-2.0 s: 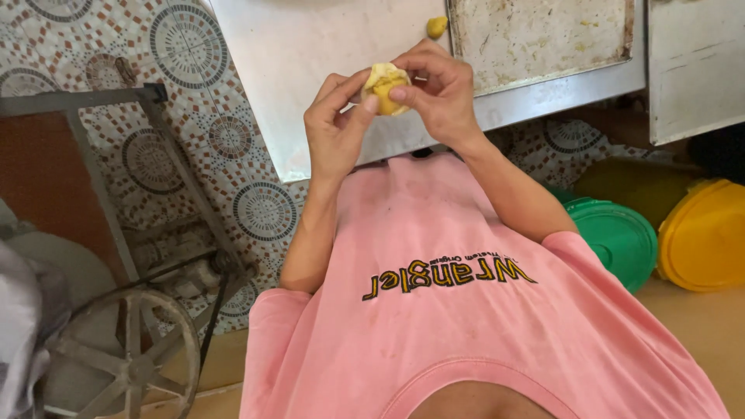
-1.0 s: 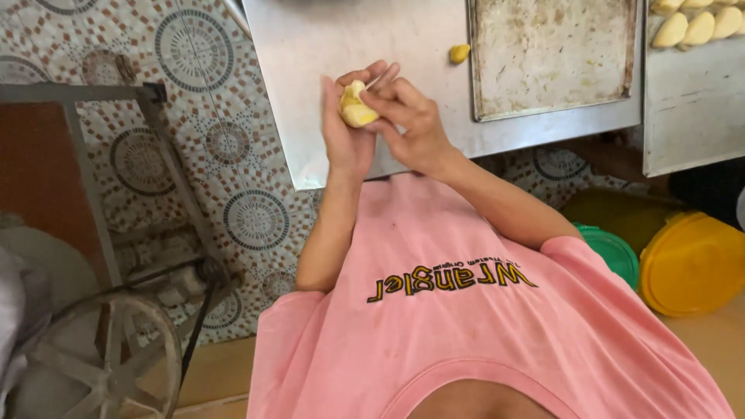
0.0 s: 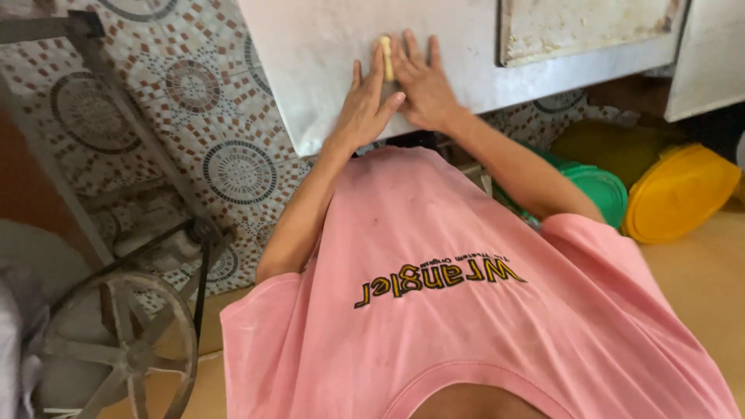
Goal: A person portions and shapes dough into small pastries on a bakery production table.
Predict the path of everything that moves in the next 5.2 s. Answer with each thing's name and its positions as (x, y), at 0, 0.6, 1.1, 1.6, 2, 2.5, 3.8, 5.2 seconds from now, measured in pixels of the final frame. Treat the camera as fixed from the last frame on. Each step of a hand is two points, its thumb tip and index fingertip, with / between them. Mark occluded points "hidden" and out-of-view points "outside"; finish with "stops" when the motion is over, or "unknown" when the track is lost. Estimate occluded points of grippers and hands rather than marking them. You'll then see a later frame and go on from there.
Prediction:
pale filled pastry: (387, 58) (387, 73) (390, 68) (395, 81) (477, 68) outside outside outside
left hand: (402, 91)/(376, 44) (319, 101)/(302, 62) (370, 123)/(388, 100) (300, 147)/(314, 131) (379, 86)/(394, 65) (464, 102)/(468, 82) (276, 188)/(265, 177) outside
right hand: (385, 88)/(387, 43) (332, 11)/outside (404, 78)/(400, 65) (390, 58)/(399, 17) (493, 75)/(503, 53) outside outside unknown

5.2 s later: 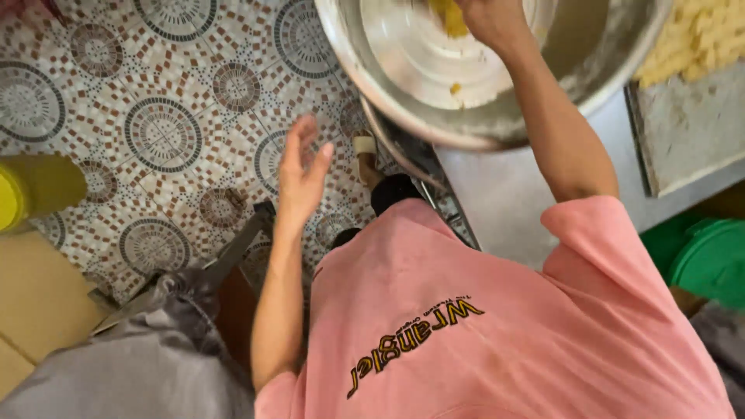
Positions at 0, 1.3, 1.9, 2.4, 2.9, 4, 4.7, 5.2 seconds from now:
large yellow dough portion: (448, 15) hidden (423, 24) (397, 41) (629, 122) (571, 201) (566, 191) (559, 177)
left hand: (329, 141)/(307, 110) outside outside (349, 16)/outside outside (580, 190)/(596, 171) (561, 140)/(561, 123) (568, 141)/(565, 126)

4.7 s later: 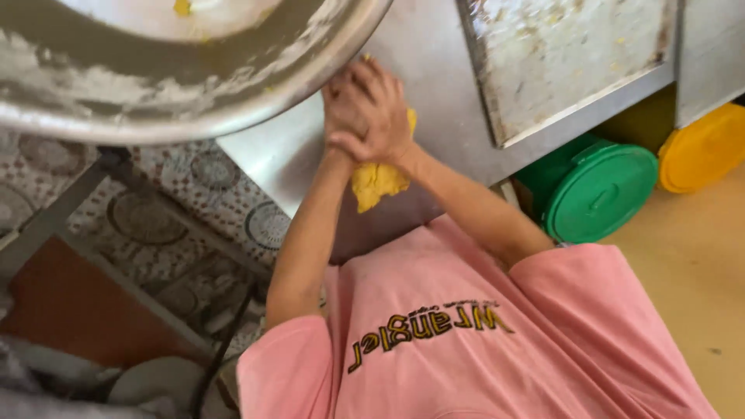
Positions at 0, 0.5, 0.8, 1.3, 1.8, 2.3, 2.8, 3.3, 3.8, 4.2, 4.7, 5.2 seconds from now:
large yellow dough portion: (380, 151) (388, 127) (396, 173) (377, 147) (359, 131) (410, 152) (387, 105) (381, 48) (412, 154) (415, 148) (417, 135) (403, 194)
flattened yellow dough lump: hidden hidden hidden hidden hidden (300, 100) (288, 93) (285, 86) (292, 101) stops
left hand: (388, 76)/(386, 51) (387, 81)/(383, 57) (408, 191)/(401, 154) (398, 159)/(376, 132) (370, 117)/(354, 113) (316, 85)/(303, 77) (336, 90)/(285, 71) (333, 87)/(284, 60) (405, 149)/(390, 117) (430, 170)/(434, 144) (423, 135)/(414, 139) (400, 217)/(413, 198)
right hand: (330, 141)/(334, 84) (385, 56)/(392, 12) (406, 189)/(386, 144) (398, 170)/(380, 129) (369, 139)/(375, 120) (408, 143)/(430, 112) (354, 130)/(381, 77) (339, 68)/(365, 48) (398, 170)/(404, 137) (412, 177)/(428, 140) (414, 145)/(412, 121) (424, 208)/(412, 193)

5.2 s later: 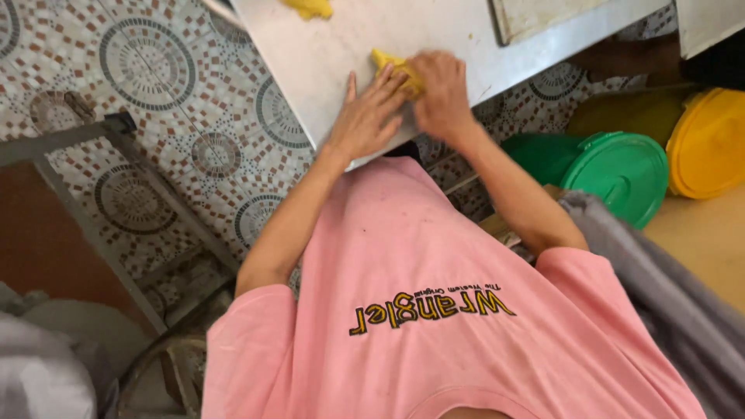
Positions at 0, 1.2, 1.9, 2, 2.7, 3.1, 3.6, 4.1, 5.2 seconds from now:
large yellow dough portion: (399, 73) outside (400, 5) outside (387, 8) (394, 49) (380, 7) (382, 16) (407, 47)
flattened yellow dough lump: (309, 7) outside outside stops
left hand: (396, 114)/(410, 82) outside outside outside outside (414, 58)/(402, 20) outside outside (463, 33)/(466, 8)
right hand: (422, 93)/(409, 60) outside outside outside outside (407, 45)/(398, 24) outside outside (458, 26)/(455, 15)

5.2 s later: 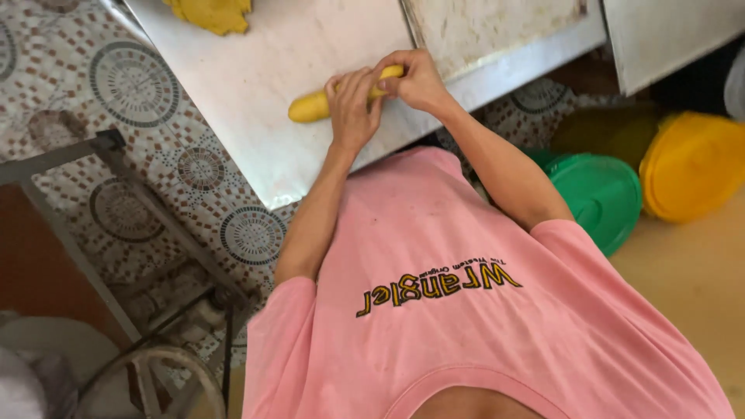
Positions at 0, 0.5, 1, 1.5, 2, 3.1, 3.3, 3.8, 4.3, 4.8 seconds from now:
large yellow dough portion: (340, 98) (258, 64) stops
yellow filling ball: hidden outside outside outside (376, 105) (448, 89) (455, 82) (386, 110) (399, 99) (384, 85)
pale dough pastry wrapper: hidden hidden hidden hidden (293, 24) (415, 95) (418, 99) (348, 117) (386, 92) (377, 71)
left hand: (381, 92)/(381, 70) outside outside outside (294, 32)/(284, 21) (426, 104)/(412, 91) (424, 108)/(406, 87) (345, 112)/(348, 111) (397, 107)/(384, 87) (365, 85)/(370, 69)
right hand: (379, 84)/(374, 75) outside outside outside (354, 96)/(349, 90) (427, 89)/(418, 90) (426, 98)/(426, 91) (382, 121)/(373, 92) (406, 112)/(389, 75) (379, 79)/(381, 68)

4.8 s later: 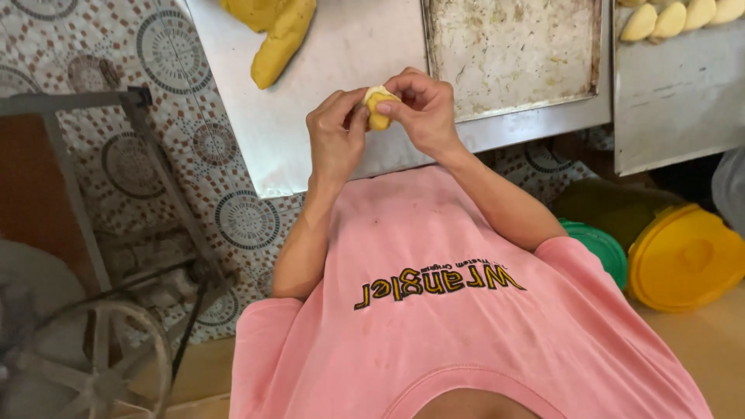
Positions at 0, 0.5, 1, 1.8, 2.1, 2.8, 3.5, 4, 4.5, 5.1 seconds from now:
yellow filling ball: (380, 111) (347, 113) (349, 101) (376, 139) hidden hidden hidden hidden hidden hidden
pale dough pastry wrapper: (376, 97) (340, 100) (341, 98) (372, 142) (395, 98) (376, 108) (374, 104) (371, 110) (369, 116) (371, 121)
left hand: (362, 106)/(370, 93) (343, 102)/(339, 84) (325, 81)/(350, 75) (406, 147)/(377, 76) (407, 88)/(391, 63) (387, 131)/(355, 96) (391, 147)/(365, 105) (329, 127)/(307, 93) (343, 145)/(340, 106) (332, 159)/(338, 132)
right hand: (376, 104)/(381, 94) (343, 121)/(345, 87) (350, 118)/(347, 88) (374, 144)/(385, 134) (409, 114)/(411, 77) (391, 113)/(388, 84) (377, 141)/(382, 96) (338, 93)/(343, 54) (344, 72)/(349, 51) (376, 126)/(377, 108)

